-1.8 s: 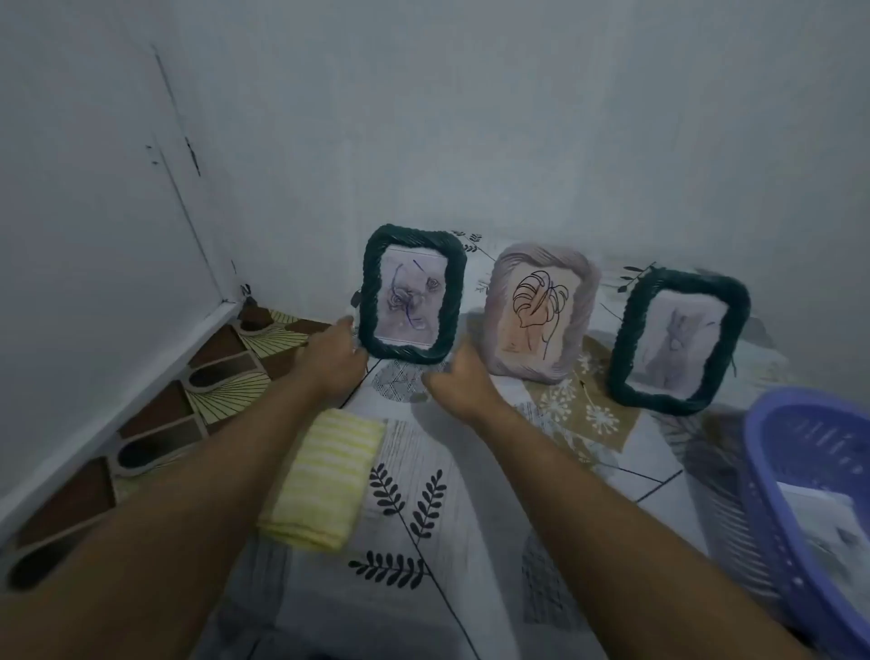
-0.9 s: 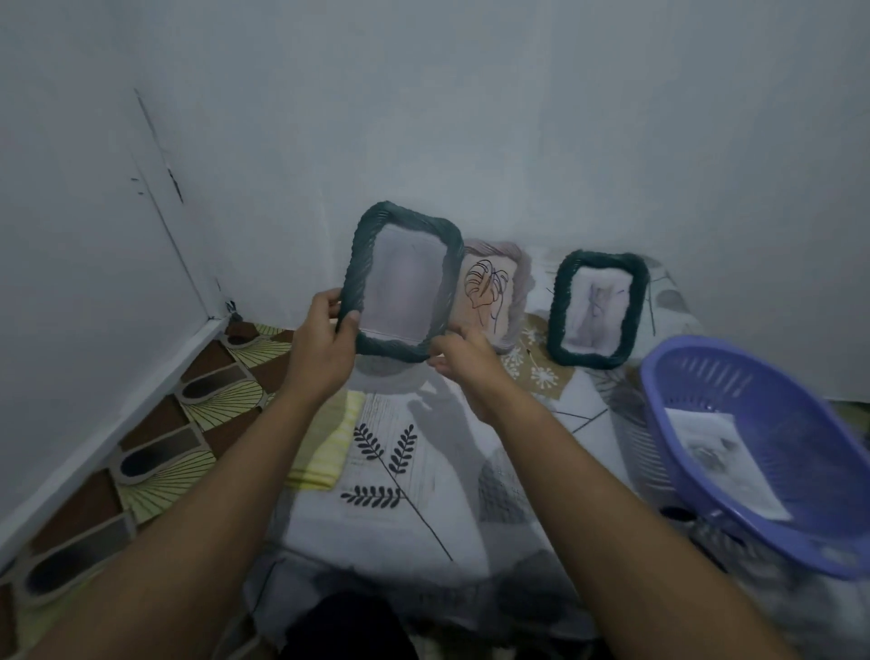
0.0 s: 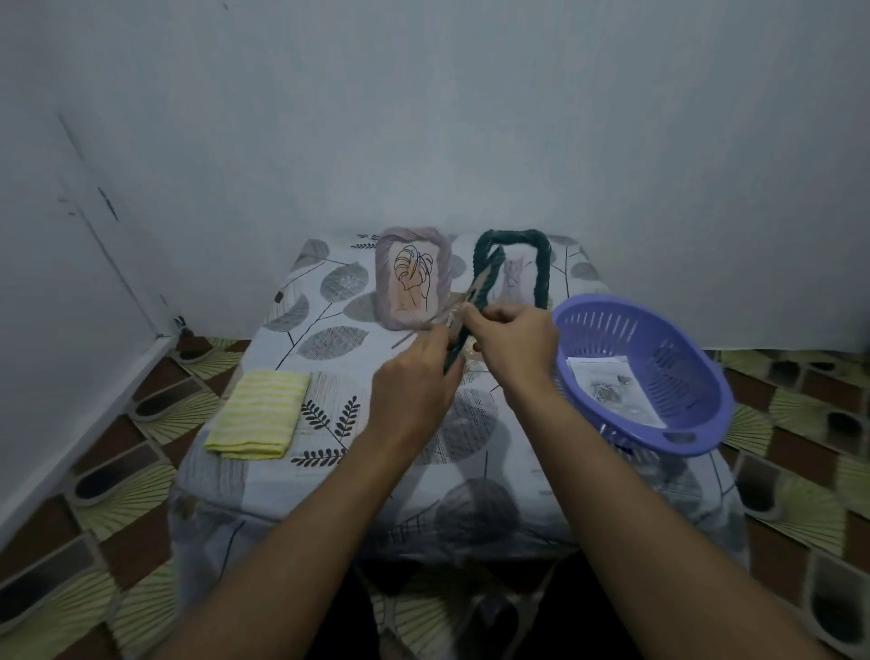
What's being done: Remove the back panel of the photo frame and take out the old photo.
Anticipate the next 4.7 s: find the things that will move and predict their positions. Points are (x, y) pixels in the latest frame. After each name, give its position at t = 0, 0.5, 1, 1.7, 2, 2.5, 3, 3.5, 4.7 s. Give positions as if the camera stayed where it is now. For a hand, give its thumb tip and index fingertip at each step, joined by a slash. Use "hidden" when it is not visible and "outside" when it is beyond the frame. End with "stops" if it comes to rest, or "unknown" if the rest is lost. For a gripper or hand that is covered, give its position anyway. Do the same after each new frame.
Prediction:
dark green photo frame: (472, 308) (453, 353) (432, 355) (432, 380) (425, 407) stops
brown cardboard back panel: (459, 302) (451, 351) (432, 355) (432, 380) (425, 407) stops
left hand: (462, 354)/(450, 337) (363, 326)/(377, 321) (382, 344)/(384, 354) (422, 395)/(393, 381) (420, 415)/(390, 407) (417, 420)/(375, 406) (398, 366)/(393, 360) (397, 355)/(393, 364) (416, 399)/(385, 368)
right hand: (466, 301)/(466, 319) (498, 343)/(489, 355) (485, 339)/(480, 335) (439, 399)/(485, 364) (435, 424)/(470, 394) (434, 423)/(445, 371) (435, 419)/(428, 380) (435, 420)/(428, 381) (449, 361)/(456, 361)

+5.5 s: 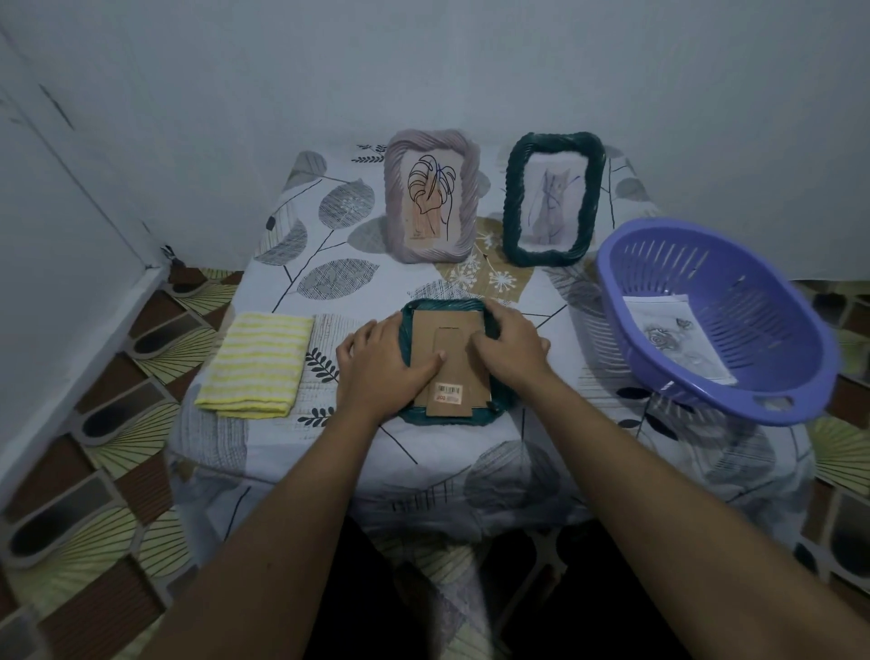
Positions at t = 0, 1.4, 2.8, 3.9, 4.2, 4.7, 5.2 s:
dark green photo frame: (450, 362) (452, 365) (453, 364) (453, 364) (454, 366) (490, 366) (490, 366)
brown cardboard back panel: (450, 361) (450, 362) (450, 361) (449, 362) (449, 363) (478, 360) (489, 360)
left hand: (439, 346)/(400, 307) (420, 427)/(414, 401) (440, 366)/(391, 326) (441, 365)/(394, 335) (442, 366)/(396, 340) (469, 361)/(431, 350) (473, 363)/(443, 354)
right hand: (476, 332)/(482, 297) (464, 365)/(460, 328) (490, 387)/(507, 349) (501, 385)/(505, 361) (499, 383)/(504, 349) (523, 373)/(513, 363) (540, 365)/(528, 373)

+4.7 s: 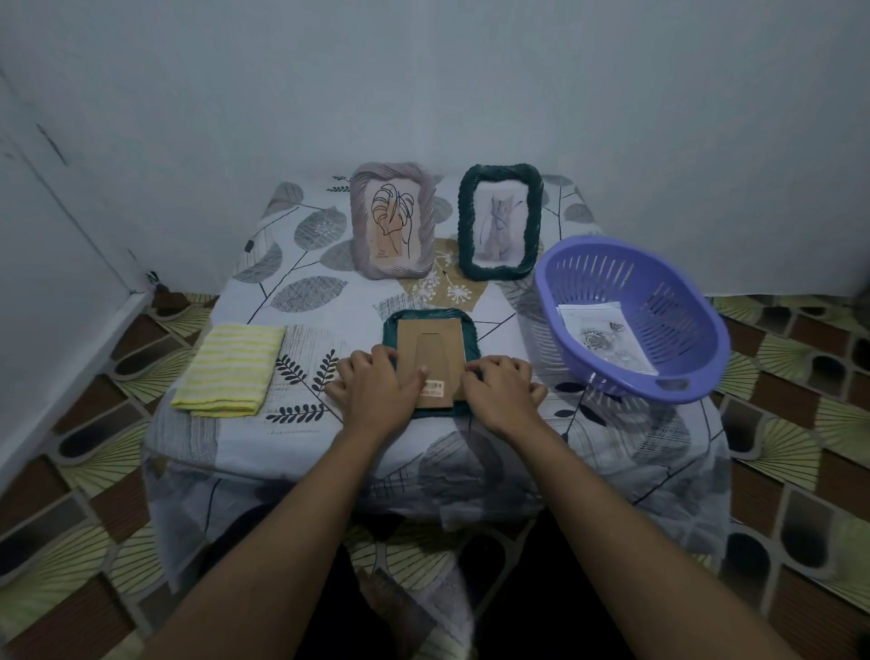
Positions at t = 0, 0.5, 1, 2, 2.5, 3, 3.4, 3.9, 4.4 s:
brown cardboard back panel: (431, 361) (440, 360) (437, 351) (426, 339) (333, 360) stops
left hand: (422, 361)/(390, 353) (425, 362)/(400, 356) (419, 358)/(402, 358) (404, 344)/(389, 342) (319, 366)/(301, 373) (318, 370)/(297, 388) (361, 365)/(361, 352) (426, 363)/(396, 355) (425, 364)/(419, 340)
right hand: (469, 369)/(463, 363) (483, 362)/(475, 371) (467, 356)/(460, 354) (459, 340)/(452, 337) (350, 385)/(349, 388) (321, 404)/(347, 388) (414, 378)/(394, 354) (474, 376)/(477, 352) (467, 379)/(474, 354)

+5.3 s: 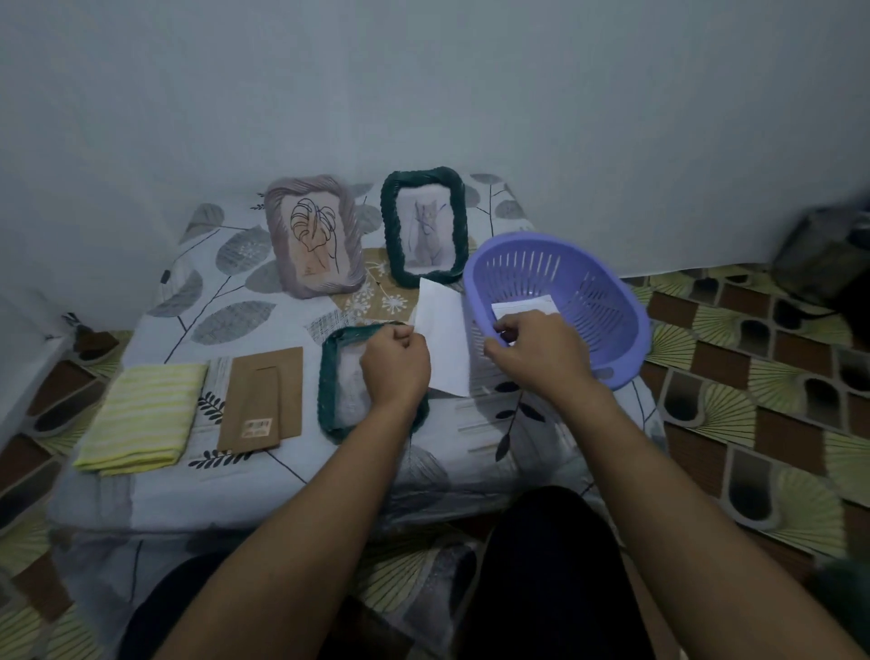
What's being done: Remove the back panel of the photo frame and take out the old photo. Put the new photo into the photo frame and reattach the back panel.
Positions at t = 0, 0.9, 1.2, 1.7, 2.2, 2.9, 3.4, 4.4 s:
old photo with pale purple print: (443, 339) (469, 343) (482, 357) stops
new photo with gray flower drawing: (527, 318) (527, 318) (532, 329) (530, 325) (525, 320) (349, 313) (337, 366) (357, 376)
left hand: (409, 336)/(416, 331) (462, 330)/(475, 330) (480, 313)/(480, 324) (483, 318)/(481, 329) (484, 320)/(476, 329) (359, 344)/(372, 341) (324, 363)/(319, 362) (343, 361)/(337, 340)
right hand: (489, 334)/(497, 336) (520, 307)/(513, 332) (543, 337)/(542, 332) (524, 345)/(538, 338) (516, 327)/(534, 327) (377, 323)/(388, 328) (379, 383)/(397, 393) (390, 391)/(391, 351)

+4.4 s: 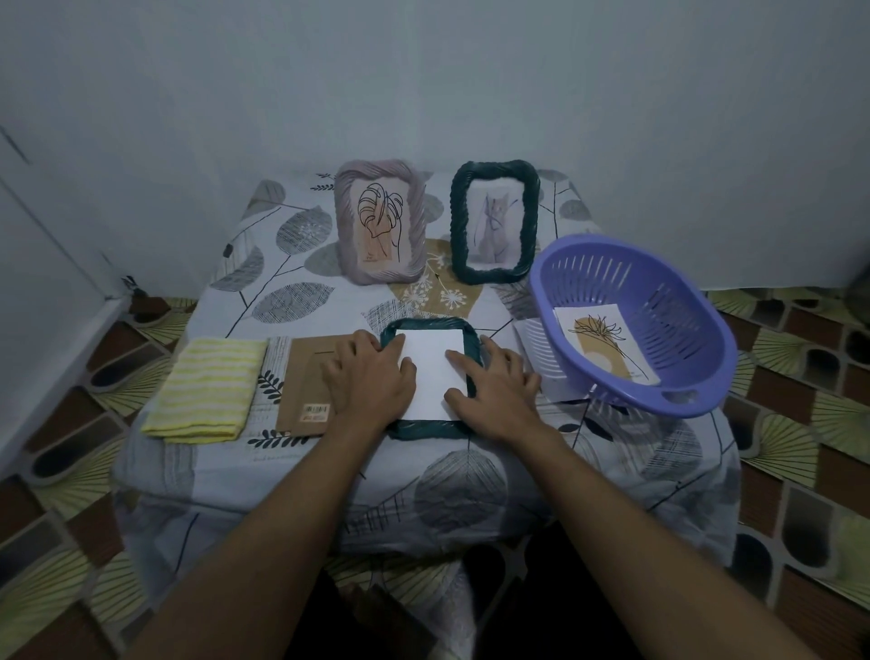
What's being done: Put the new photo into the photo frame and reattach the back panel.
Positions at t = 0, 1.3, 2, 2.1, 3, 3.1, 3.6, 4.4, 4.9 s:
brown cardboard back panel: (315, 384) (315, 384) (326, 378) (326, 376) (408, 337) (423, 349) (432, 368) stops
new photo with gray flower drawing: (431, 374) (425, 379) (407, 404) (407, 404) (407, 404) (407, 404) hidden hidden hidden
left hand: (403, 354)/(396, 332) (363, 348)/(364, 326) (302, 381)/(291, 385) (282, 380)/(284, 372) (380, 345)/(365, 336) (397, 352)/(380, 343) (410, 365)/(402, 358) (411, 370)/(393, 365) (412, 370)/(394, 363)
right hand: (449, 390)/(451, 349) (412, 367)/(399, 338) (336, 369)/(327, 372) (335, 366)/(321, 375) (444, 333)/(444, 329) (457, 344)/(456, 346) (463, 366)/(466, 370) (464, 363)/(469, 364) (468, 365)/(470, 357)

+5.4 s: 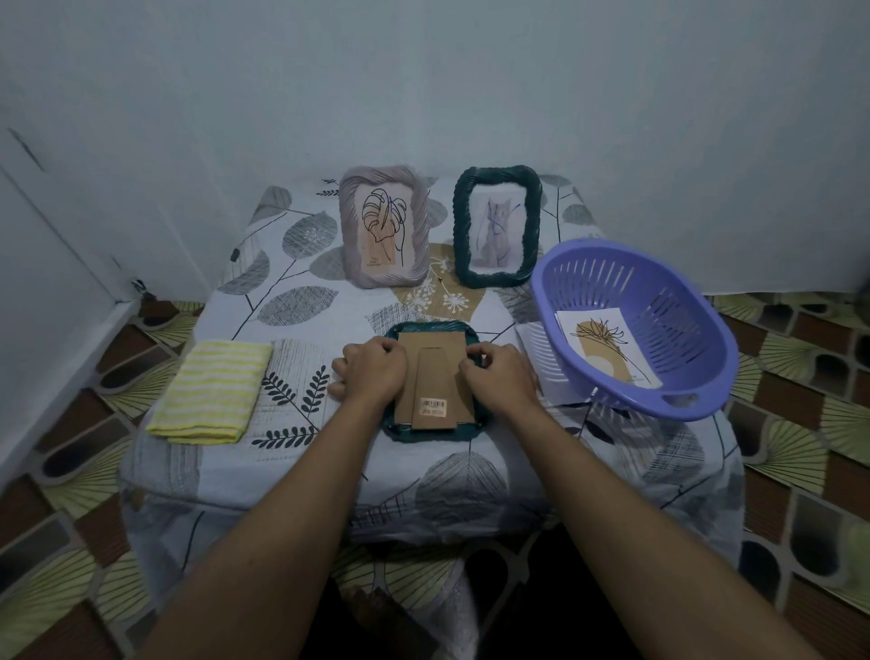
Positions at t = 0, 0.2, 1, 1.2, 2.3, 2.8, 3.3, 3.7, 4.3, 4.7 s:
left hand: (391, 348)/(398, 344) (401, 355)/(399, 343) (411, 400)/(397, 361) (413, 402)/(399, 366) (395, 329)/(394, 324) (398, 330)/(400, 328) (393, 332)/(400, 332) (392, 331)/(402, 334) (411, 378)/(377, 342) (421, 389)/(381, 344)
right hand: (459, 360)/(464, 349) (462, 369)/(467, 348) (448, 385)/(457, 336) (440, 378)/(435, 339) (430, 379)/(431, 347) (431, 379)/(430, 346) (430, 379)/(431, 347) (430, 380)/(430, 348) (431, 380)/(429, 349) (448, 360)/(429, 346)

